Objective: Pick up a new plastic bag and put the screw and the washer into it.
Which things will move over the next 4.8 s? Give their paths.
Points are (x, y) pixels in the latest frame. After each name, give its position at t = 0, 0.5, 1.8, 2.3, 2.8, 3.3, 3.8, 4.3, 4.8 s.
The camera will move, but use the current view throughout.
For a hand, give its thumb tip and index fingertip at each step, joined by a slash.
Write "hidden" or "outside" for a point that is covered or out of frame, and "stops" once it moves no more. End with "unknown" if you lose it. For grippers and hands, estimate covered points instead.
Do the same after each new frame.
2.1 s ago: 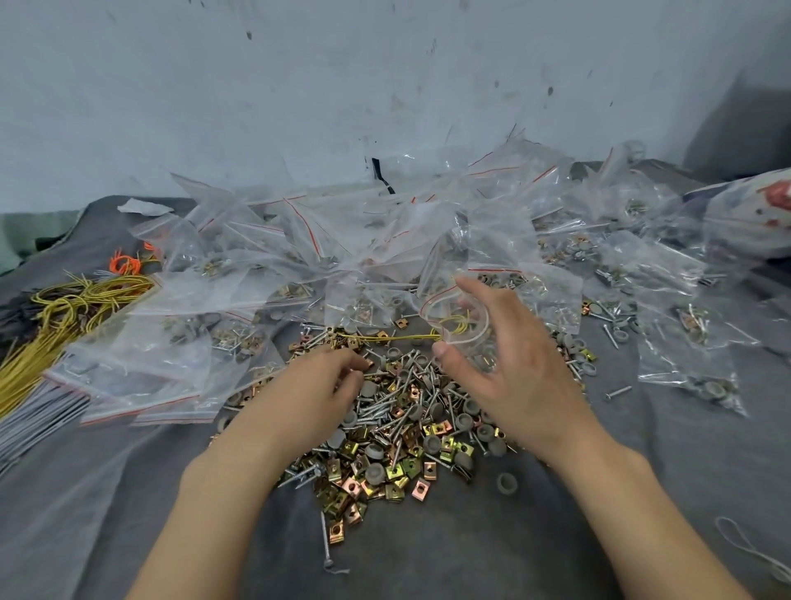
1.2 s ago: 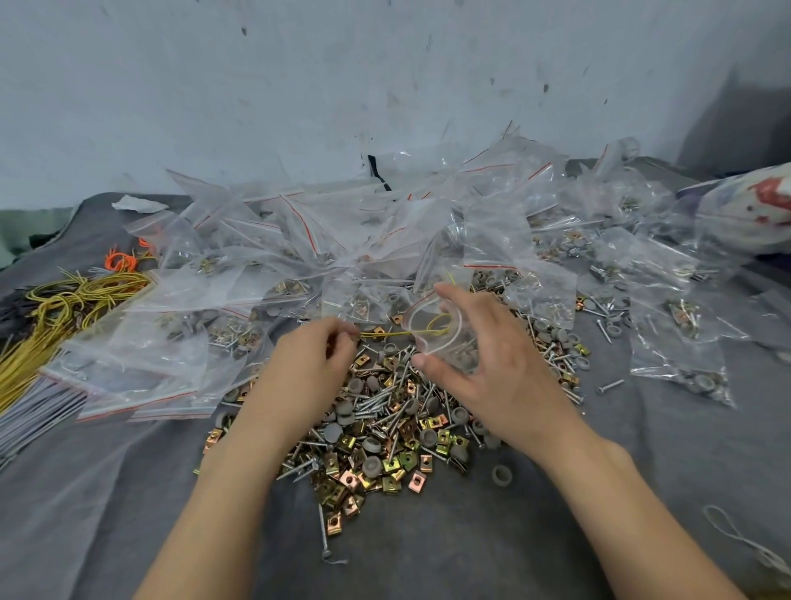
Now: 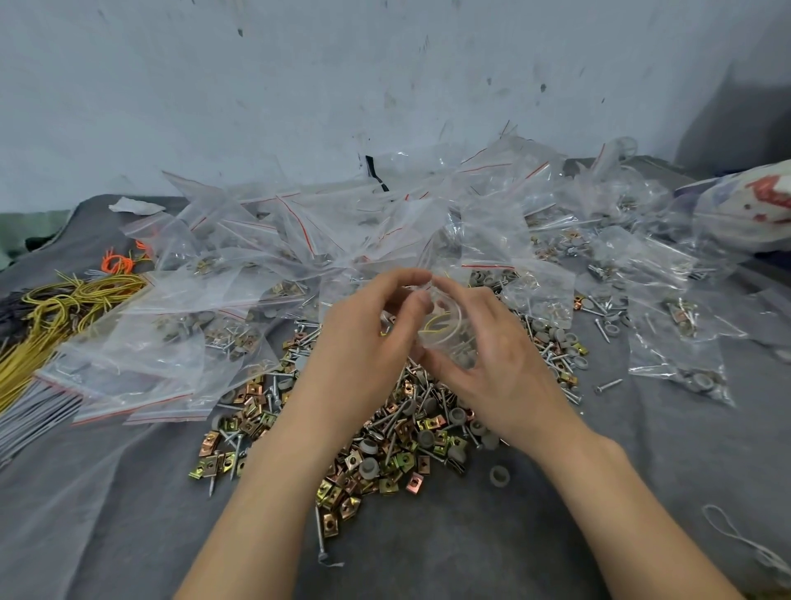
clear zip bag with red stripe: (445, 332) (447, 328) (511, 301) (525, 288) (466, 310) (454, 315) (501, 300) (508, 295) (485, 298)
left hand: (428, 293)/(436, 276) (359, 338)/(367, 331) (374, 375)/(375, 365) (375, 374)/(375, 364) (370, 370)/(369, 360) (356, 341)/(343, 365) (348, 335)/(341, 357) (368, 314)/(361, 324) (361, 323)/(349, 320)
right hand: (416, 347)/(433, 278) (430, 347)/(442, 275) (516, 255)/(528, 240) (498, 266)/(538, 216) (438, 327)/(469, 250) (429, 333)/(445, 258) (491, 270)/(513, 223) (489, 272)/(513, 224) (456, 287)/(491, 223)

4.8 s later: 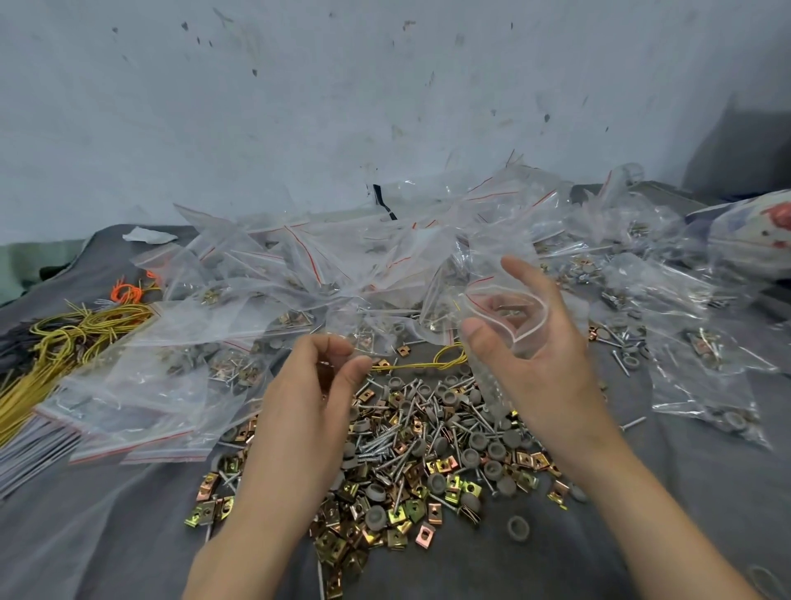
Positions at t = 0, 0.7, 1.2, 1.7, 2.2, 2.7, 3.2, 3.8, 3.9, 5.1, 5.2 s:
clear zip bag with red stripe: (498, 334) (505, 335) (484, 352) (495, 351) (483, 348) (474, 359) (510, 345) stops
silver screw: (334, 365) (338, 366) (351, 314) (383, 316) (449, 286) hidden hidden hidden hidden hidden hidden
left hand: (367, 360)/(355, 357) (343, 351)/(344, 354) (370, 310)/(356, 315) (375, 311)/(366, 311) (453, 299)/(456, 281) (458, 319)/(455, 274) (382, 374)/(386, 362) (368, 410)/(375, 405) (369, 408)/(374, 406) (368, 352)/(379, 348) (367, 348)/(376, 337)
right hand: (466, 323)/(502, 257) (480, 315)/(510, 252) (451, 349)/(477, 269) (489, 311)/(493, 276) (446, 357)/(489, 267) (433, 372)/(476, 278) (492, 317)/(529, 258) (514, 303)/(536, 256) (516, 301)/(537, 256) (518, 299)/(540, 255) (513, 304)/(539, 256)

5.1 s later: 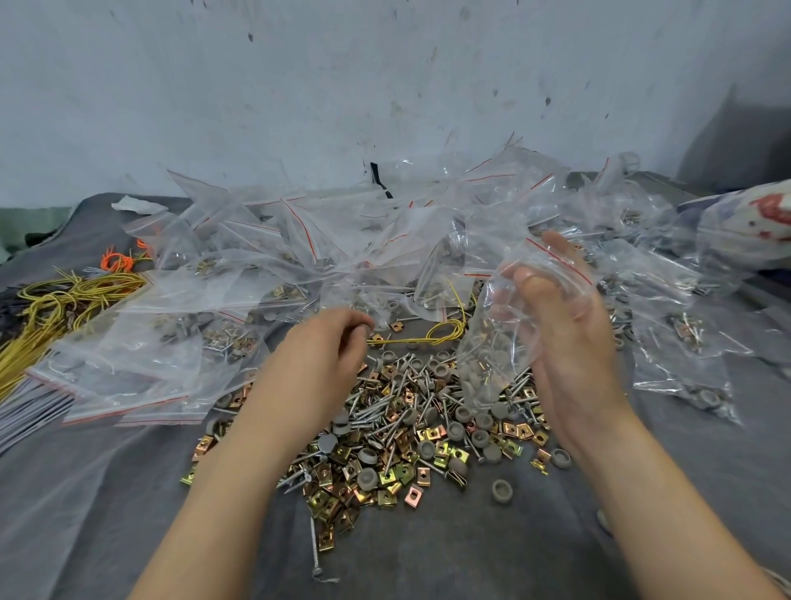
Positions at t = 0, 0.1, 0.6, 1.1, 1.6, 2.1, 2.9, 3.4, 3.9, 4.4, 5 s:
clear zip bag with red stripe: (509, 319) (507, 318) (468, 318) (468, 326) (480, 315) (499, 309) (510, 312) (478, 327) (493, 314) (503, 310) (521, 315)
silver screw: hidden (370, 316) (426, 294) hidden hidden hidden hidden hidden hidden hidden hidden
silver screw: hidden hidden hidden hidden hidden hidden (395, 303) (472, 287) hidden hidden hidden
left hand: (363, 323)/(375, 320) (363, 318)/(372, 309) (430, 299)/(437, 291) (456, 303)/(464, 285) (368, 337)/(379, 331) (388, 365)/(395, 354) (395, 315)/(403, 298) (470, 297)/(478, 268) (391, 308)/(399, 295) (403, 356)/(407, 348) (407, 358)/(399, 371)
right hand: (513, 273)/(536, 232) (508, 277)/(535, 233) (439, 333)/(471, 249) (435, 341)/(464, 256) (451, 334)/(482, 250) (469, 315)/(505, 243) (475, 310)/(516, 238) (444, 341)/(477, 253) (462, 326)/(498, 244) (472, 315)/(509, 243) (498, 293)/(538, 233)

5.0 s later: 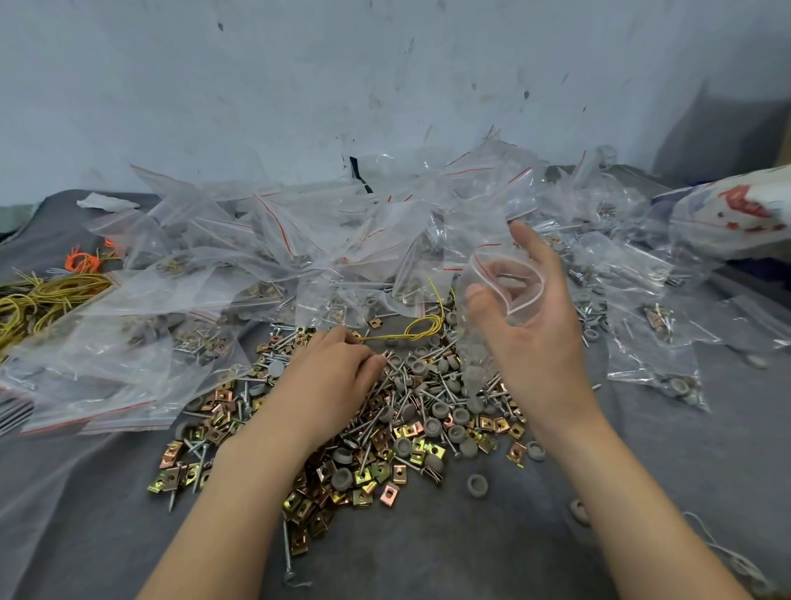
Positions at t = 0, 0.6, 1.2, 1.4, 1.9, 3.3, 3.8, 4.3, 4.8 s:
clear zip bag with red stripe: (494, 309) (503, 305) (465, 309) (476, 311) (472, 304) (496, 305) (498, 304) (497, 305) (491, 311)
silver screw: hidden (345, 331) (383, 263) hidden hidden hidden hidden hidden hidden
silver screw: hidden hidden hidden hidden hidden hidden (363, 375) (362, 365) (339, 332)
left hand: (383, 355)/(376, 369) (369, 313)/(367, 330) (410, 254)/(434, 254) (448, 265)/(476, 265) (416, 262)/(451, 252) (379, 389)/(356, 400) (376, 374)/(374, 375) (364, 364)/(381, 365) (347, 330)/(352, 352)
right hand: (471, 288)/(509, 227) (487, 277)/(521, 223) (434, 320)/(472, 239) (432, 325)/(476, 241) (443, 311)/(485, 235) (472, 288)/(513, 224) (473, 288)/(514, 225) (472, 290)/(511, 226) (470, 289)/(498, 227)

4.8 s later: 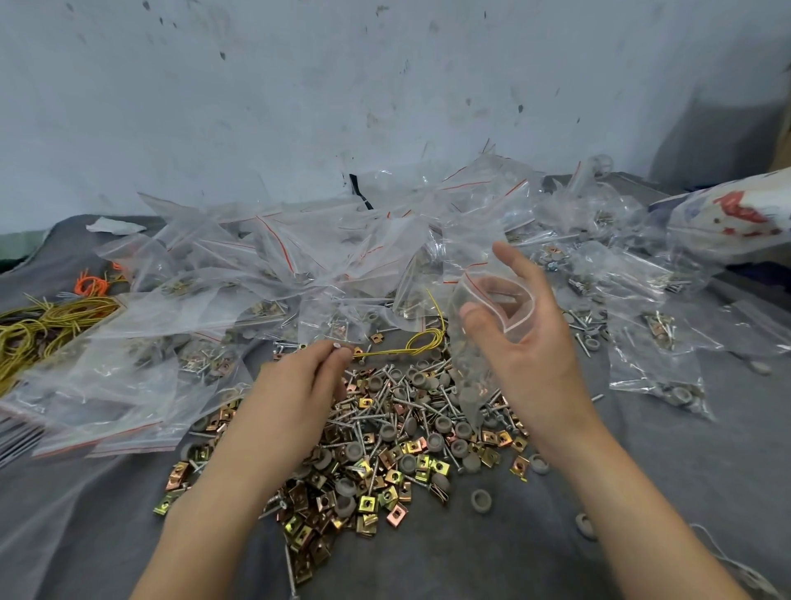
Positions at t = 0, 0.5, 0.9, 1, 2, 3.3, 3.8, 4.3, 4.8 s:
clear zip bag with red stripe: (487, 325) (486, 324) (487, 324) (483, 327) (450, 330) (495, 318) (496, 318) (478, 326) (453, 330)
silver screw: (340, 349) (319, 329) (365, 302) (368, 302) hidden hidden hidden hidden hidden
silver screw: hidden hidden hidden hidden hidden (364, 419) (370, 381) (377, 332) (431, 317)
left hand: (347, 347)/(353, 369) (320, 333)/(325, 324) (328, 303)/(355, 289) (338, 301)/(356, 281) (424, 302)/(431, 295) (381, 415)/(377, 382) (365, 401)/(367, 404) (373, 318)/(391, 316) (428, 307)/(460, 299)
right hand: (466, 305)/(492, 243) (463, 304)/(489, 246) (466, 299)/(491, 239) (472, 296)/(495, 239) (414, 341)/(450, 258) (469, 302)/(504, 237) (469, 300)/(505, 238) (447, 313)/(491, 241) (415, 341)/(453, 254)

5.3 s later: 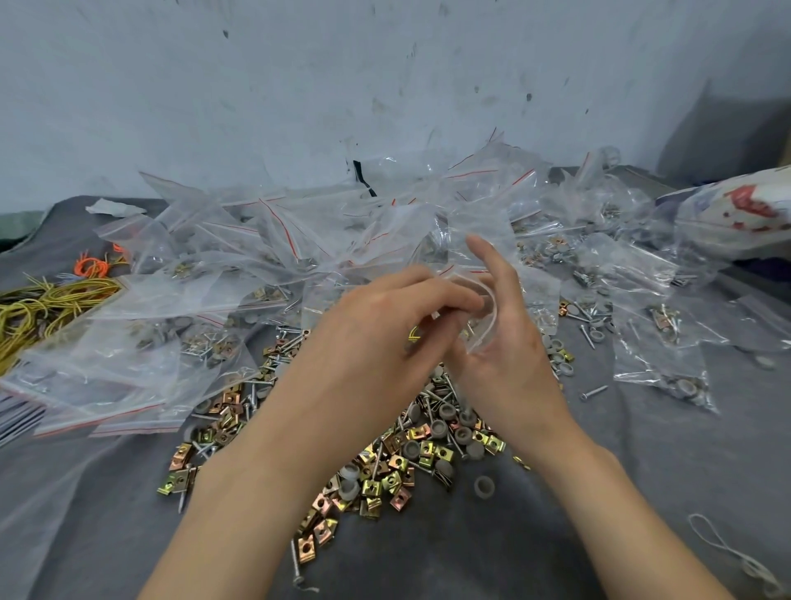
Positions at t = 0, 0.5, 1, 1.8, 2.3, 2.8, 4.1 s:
clear zip bag with red stripe: (476, 317) (479, 318) (484, 311) (486, 311) (484, 321) (461, 325) (448, 328)
silver screw: hidden hidden hidden hidden (340, 323) (367, 283) (432, 288)
left hand: (465, 311)/(485, 306) (478, 312)/(495, 307) (355, 348)/(362, 337) (324, 387)/(335, 392) (339, 323)/(347, 320) (356, 258)/(366, 259) (437, 257)/(439, 256)
right hand: (429, 330)/(466, 239) (420, 326)/(463, 240) (448, 305)/(492, 233) (452, 295)/(501, 219) (454, 305)/(499, 232) (427, 312)/(466, 237) (420, 316)/(449, 238)

